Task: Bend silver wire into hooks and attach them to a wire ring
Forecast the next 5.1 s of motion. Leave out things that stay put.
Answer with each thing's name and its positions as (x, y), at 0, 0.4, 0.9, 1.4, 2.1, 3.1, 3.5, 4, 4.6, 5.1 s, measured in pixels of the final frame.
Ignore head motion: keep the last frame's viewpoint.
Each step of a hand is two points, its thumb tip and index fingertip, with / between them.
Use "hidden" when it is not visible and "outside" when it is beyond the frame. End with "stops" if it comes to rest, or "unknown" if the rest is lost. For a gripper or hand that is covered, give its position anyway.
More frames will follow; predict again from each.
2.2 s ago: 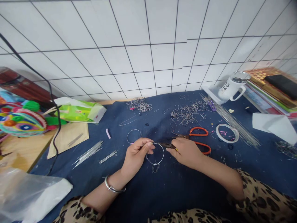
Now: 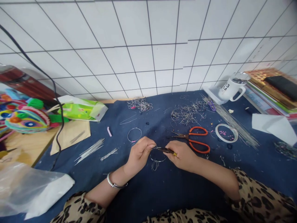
left hand: (153, 146)/(156, 148) (150, 146)/(153, 149) (151, 148)/(154, 150) (153, 150)/(156, 151) (153, 150)/(157, 151) (153, 151)/(157, 151) (153, 153)/(157, 152) (153, 148)/(155, 151) (156, 150)/(157, 146) (157, 149)/(157, 149)
right hand: (166, 153)/(166, 154) (166, 157)/(165, 156) (171, 151)/(173, 150) (172, 151)/(174, 150) (172, 150)/(174, 150) (171, 151)/(174, 151) (172, 152)/(174, 151) (172, 151)/(175, 151) (172, 148)/(175, 148) (173, 148)/(176, 148)

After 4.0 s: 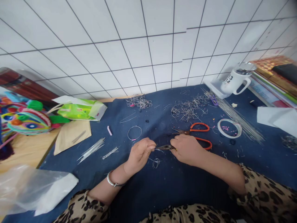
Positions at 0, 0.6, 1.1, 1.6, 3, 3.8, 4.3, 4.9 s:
right hand: (172, 149)/(175, 148) (173, 146)/(176, 146) (173, 145)/(176, 145) (175, 142)/(178, 142) (175, 145)/(177, 144) (173, 144)/(177, 144) (173, 144)/(176, 143) (174, 142)/(178, 142)

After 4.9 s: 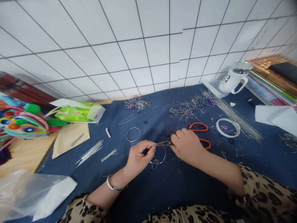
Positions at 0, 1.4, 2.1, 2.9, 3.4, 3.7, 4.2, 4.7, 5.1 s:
silver wire ring: (157, 154) (156, 155) (156, 155) (153, 154) (154, 154) (154, 155) (155, 153) (150, 151) (151, 150)
needle-nose pliers: (168, 143) (167, 145) (168, 145) (166, 146) (169, 146) (169, 147) (172, 147) (167, 155) (156, 173)
left hand: (154, 148)/(156, 148) (153, 149)/(156, 150) (154, 149)/(156, 150) (153, 146)/(155, 144) (149, 143)/(155, 145) (145, 139)/(154, 145) (146, 140)/(150, 142) (138, 140)/(143, 141) (139, 141)/(144, 142)
right hand: (172, 143)/(176, 142) (174, 144)/(175, 144) (173, 146)/(175, 144) (163, 148)/(168, 151) (165, 147)/(169, 152) (164, 148)/(169, 152) (165, 147)/(170, 151) (164, 157)/(162, 157) (160, 168)/(156, 166)

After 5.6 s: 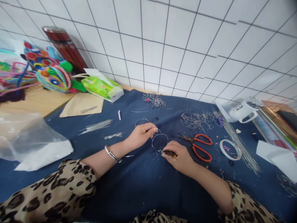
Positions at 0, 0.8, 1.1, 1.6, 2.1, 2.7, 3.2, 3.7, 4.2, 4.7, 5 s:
silver wire ring: (160, 142) (160, 143) (161, 144) (159, 136) (158, 135) (158, 137) (159, 138) (157, 148) (159, 155) (159, 163) (159, 164)
needle-nose pliers: (170, 153) (175, 148) (173, 152) (163, 155) (177, 158) (168, 161) (172, 159) (178, 141) (175, 145) (173, 146) (171, 149)
small silver wire hook: hidden hidden hidden hidden hidden hidden (161, 160) (172, 136) (167, 142) (167, 146) (165, 149)
left hand: (157, 129)/(157, 133) (158, 130)/(157, 134) (158, 131)/(158, 134) (153, 126)/(154, 130) (152, 125)/(153, 129) (153, 127)/(154, 130) (154, 128)/(155, 131) (157, 129)/(157, 135) (161, 133)/(160, 141) (165, 139)/(162, 147) (165, 139)/(161, 148)
right hand: (165, 155)/(163, 154) (168, 151)/(167, 152) (167, 156)/(166, 156) (164, 156)/(162, 155) (176, 159)/(186, 159) (169, 165)/(177, 158) (170, 166)/(178, 161) (179, 139)/(177, 153) (175, 145)/(174, 156) (173, 148)/(172, 157) (171, 150)/(172, 159)

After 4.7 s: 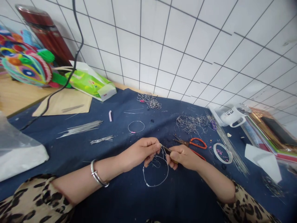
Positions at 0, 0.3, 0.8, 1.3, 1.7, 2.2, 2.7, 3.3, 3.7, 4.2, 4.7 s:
silver wire ring: (155, 171) (155, 173) (152, 176) (149, 178) (163, 172) (160, 163) (155, 169) (154, 162) (156, 158) (155, 157) (156, 160)
needle-nose pliers: (170, 151) (168, 154) (166, 158) (164, 162) (171, 151) (172, 150) (171, 151) (173, 149) (175, 146) (171, 148) (171, 149)
small silver wire hook: (163, 151) (162, 154) (159, 159) (158, 161) (165, 150) (166, 148) (164, 149) (163, 146) (162, 144) (161, 144) (162, 147)
left hand: (162, 144)/(159, 153) (162, 145)/(157, 154) (162, 148)/(156, 156) (163, 151)/(155, 159) (164, 151)/(160, 154) (164, 155)/(166, 152) (160, 153)/(162, 154) (159, 150)/(161, 155) (159, 146)/(160, 150) (157, 146)/(159, 150) (158, 149)/(160, 153)
right hand: (170, 153)/(168, 163) (168, 156)/(168, 166) (166, 161)/(168, 170) (165, 165)/(167, 172) (173, 153)/(171, 164) (174, 152)/(171, 163) (172, 154)/(172, 163) (172, 151)/(175, 157) (171, 149)/(175, 150) (170, 153)/(174, 150) (170, 153)/(174, 147)

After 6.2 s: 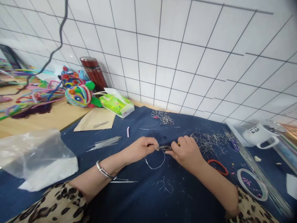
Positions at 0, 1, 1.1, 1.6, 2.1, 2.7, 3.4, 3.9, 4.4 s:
silver wire ring: (155, 158) (156, 161) (156, 160) (157, 159) (156, 161) (145, 125) (149, 114) (150, 110) (163, 152)
needle-nose pliers: (168, 147) (169, 151) (169, 151) (170, 151) (171, 150) (172, 148) (168, 141) (177, 141) (180, 173)
left hand: (157, 147)/(159, 151) (158, 151)/(160, 155) (158, 150)/(160, 154) (159, 148)/(160, 152) (159, 151)/(161, 154) (142, 121)/(144, 122) (147, 110)/(148, 111) (151, 106)/(151, 107) (163, 147)/(164, 149)
right hand: (168, 152)/(176, 148) (168, 155)/(177, 151) (168, 156)/(176, 152) (169, 154)/(176, 154) (171, 155)/(178, 152) (171, 151)/(170, 147) (171, 145)/(168, 138) (179, 147)/(178, 141) (183, 179)/(179, 170)

